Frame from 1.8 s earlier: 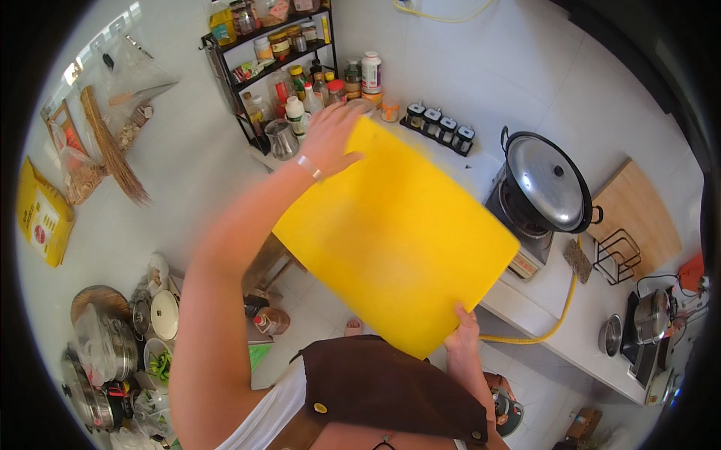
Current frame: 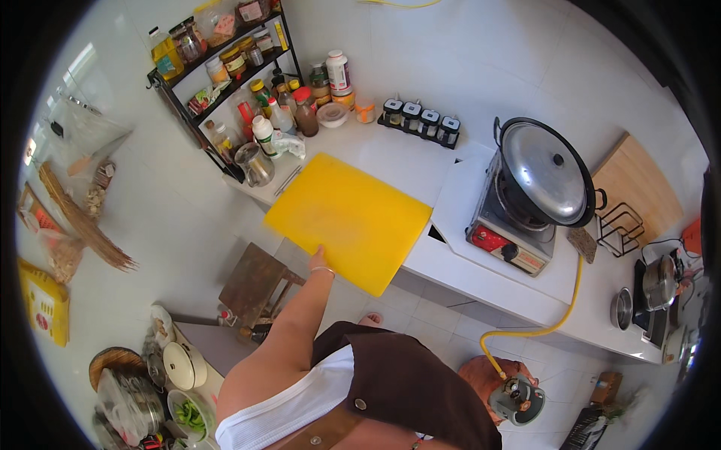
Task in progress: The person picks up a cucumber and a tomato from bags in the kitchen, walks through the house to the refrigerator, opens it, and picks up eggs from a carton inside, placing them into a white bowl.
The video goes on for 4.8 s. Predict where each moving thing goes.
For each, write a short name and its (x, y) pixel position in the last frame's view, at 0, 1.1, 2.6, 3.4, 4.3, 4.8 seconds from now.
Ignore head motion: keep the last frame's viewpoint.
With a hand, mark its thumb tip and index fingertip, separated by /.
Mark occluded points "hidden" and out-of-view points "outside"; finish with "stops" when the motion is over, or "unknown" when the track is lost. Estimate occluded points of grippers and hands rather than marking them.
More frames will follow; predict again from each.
yellow cutting board: (349, 223) (367, 201) (297, 248) stops
left hand: (320, 244)/(324, 243) (338, 220)/(344, 226) (477, 386)/(475, 383) (461, 429)/(463, 426) outside outside
right hand: (467, 377)/(466, 374) (423, 394)/(420, 393) outside outside outside outside

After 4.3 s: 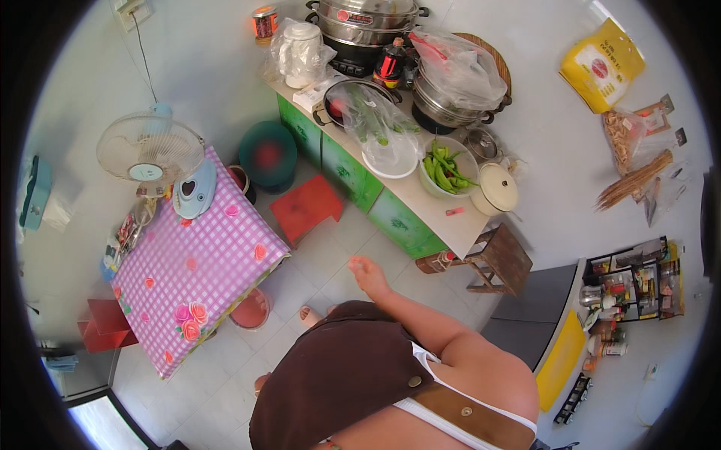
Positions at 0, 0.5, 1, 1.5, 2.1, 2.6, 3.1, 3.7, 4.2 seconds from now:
left hand: (271, 372)/(270, 375) (267, 355)/(262, 355) (301, 281)/(303, 284) (286, 282)/(285, 287) (287, 272)/(285, 276) (285, 250)/(285, 255) (280, 260)/(279, 265) (285, 296)/(282, 300) (340, 170)/(335, 162)
right hand: (351, 264)/(351, 261) (388, 211)/(384, 210) (435, 136)/(428, 135) (605, 138)/(590, 144) (614, 186)/(607, 192) (643, 150)/(635, 166) (592, 131)/(584, 134) (389, 150)/(394, 150) (369, 151)/(367, 141)

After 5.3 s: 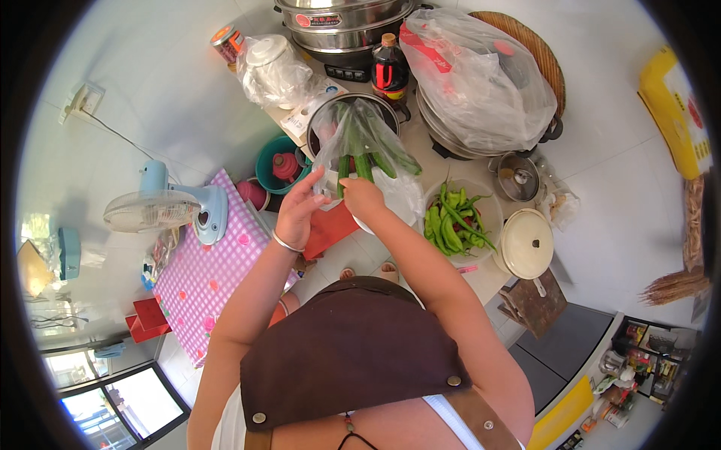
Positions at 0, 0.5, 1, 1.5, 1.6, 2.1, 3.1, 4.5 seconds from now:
clear plastic bag of cucumbers: (370, 152) (355, 145) (349, 148) (353, 147) (353, 147) (350, 150) (358, 160) (355, 142)
long green cucumber: (360, 155) (353, 138) (392, 182) (420, 214) (414, 220) (412, 218) (348, 180) hidden
left hand: (320, 198)/(324, 172) (317, 202)/(317, 179) (309, 194)/(312, 175) (316, 191)/(325, 171) (315, 190)/(324, 168) (305, 193)/(320, 179) (327, 221)/(336, 211) (364, 252)/(360, 235)
right hand: (349, 192)/(348, 181) (350, 167)/(356, 159) (460, 201)/(440, 194) (489, 247)/(469, 234) (480, 249)/(461, 237) (476, 251)/(457, 237) (361, 208)/(359, 198) (384, 144)/(377, 145)

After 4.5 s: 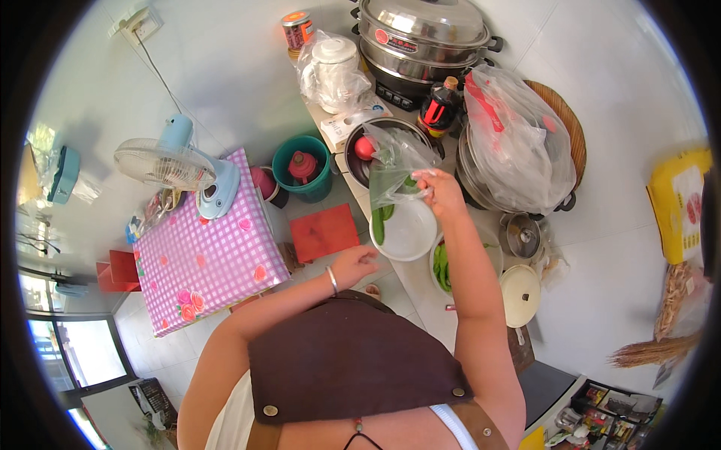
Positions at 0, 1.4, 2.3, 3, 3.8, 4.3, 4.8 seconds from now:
clear plastic bag of cucumbers: (399, 166) (410, 139) (417, 156) (414, 171) (416, 161) stops
left hand: (378, 269)/(377, 253) (291, 303)/(291, 305) (278, 314)/(279, 318) (277, 305)/(278, 309) (271, 350)/(271, 352) (265, 358)/(268, 359) (282, 367)/(284, 369)
right hand: (423, 176)/(416, 175) (451, 84)/(444, 89) (460, 127)/(452, 129) (457, 195)/(462, 184) (399, 162)/(403, 150) (371, 157)/(365, 140) (365, 162)/(365, 134)

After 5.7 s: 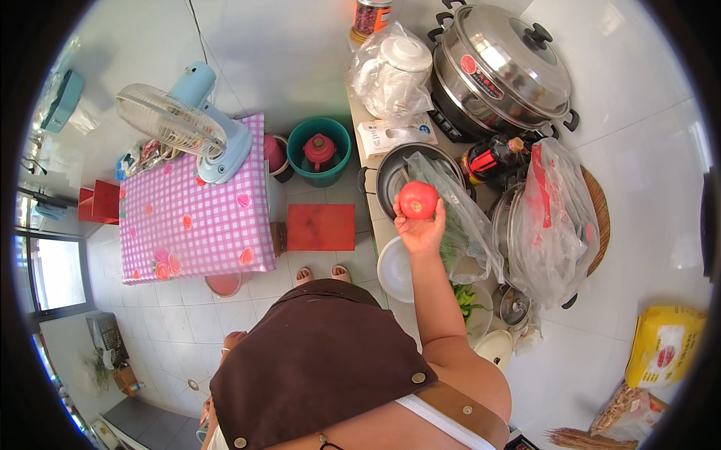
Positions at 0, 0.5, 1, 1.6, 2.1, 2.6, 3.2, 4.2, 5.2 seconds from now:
red tomato: (418, 200) (399, 193) (389, 195) (394, 188) stops
left hand: (245, 332)/(245, 334) (247, 338)/(246, 341) (250, 340)/(249, 342) (252, 334)/(251, 336) (248, 332)/(247, 334) (251, 330)/(251, 334) (253, 327)/(253, 329) (255, 330)/(254, 331) (265, 349)/(265, 350)
right hand: (440, 199)/(414, 190) (395, 204)/(407, 181) (390, 204)/(391, 183) (319, 263)/(317, 256) (311, 274)/(308, 264) (304, 275)/(304, 255) (307, 266)/(298, 272) (309, 266)/(301, 266) (322, 268)/(321, 267)

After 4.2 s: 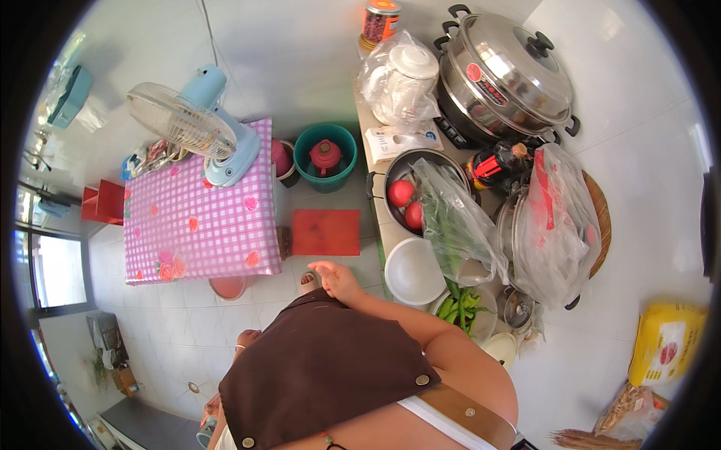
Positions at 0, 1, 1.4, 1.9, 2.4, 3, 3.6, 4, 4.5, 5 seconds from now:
left hand: (259, 331)/(258, 332) (269, 350)/(268, 351) (266, 343)/(264, 343) (263, 344)/(261, 345) (276, 356)/(276, 361) (242, 379)/(245, 380) (217, 366)/(221, 368) (223, 371)/(228, 374) (171, 365)/(178, 369) (175, 323)/(179, 323)
right hand: (320, 267)/(311, 267) (333, 269)/(331, 268) (428, 255)/(432, 247) (360, 302)/(363, 294) (343, 307)/(346, 298) (405, 276)/(392, 280) (435, 277)/(412, 270) (431, 272)/(414, 267) (376, 305)/(362, 301) (397, 304)/(384, 300)

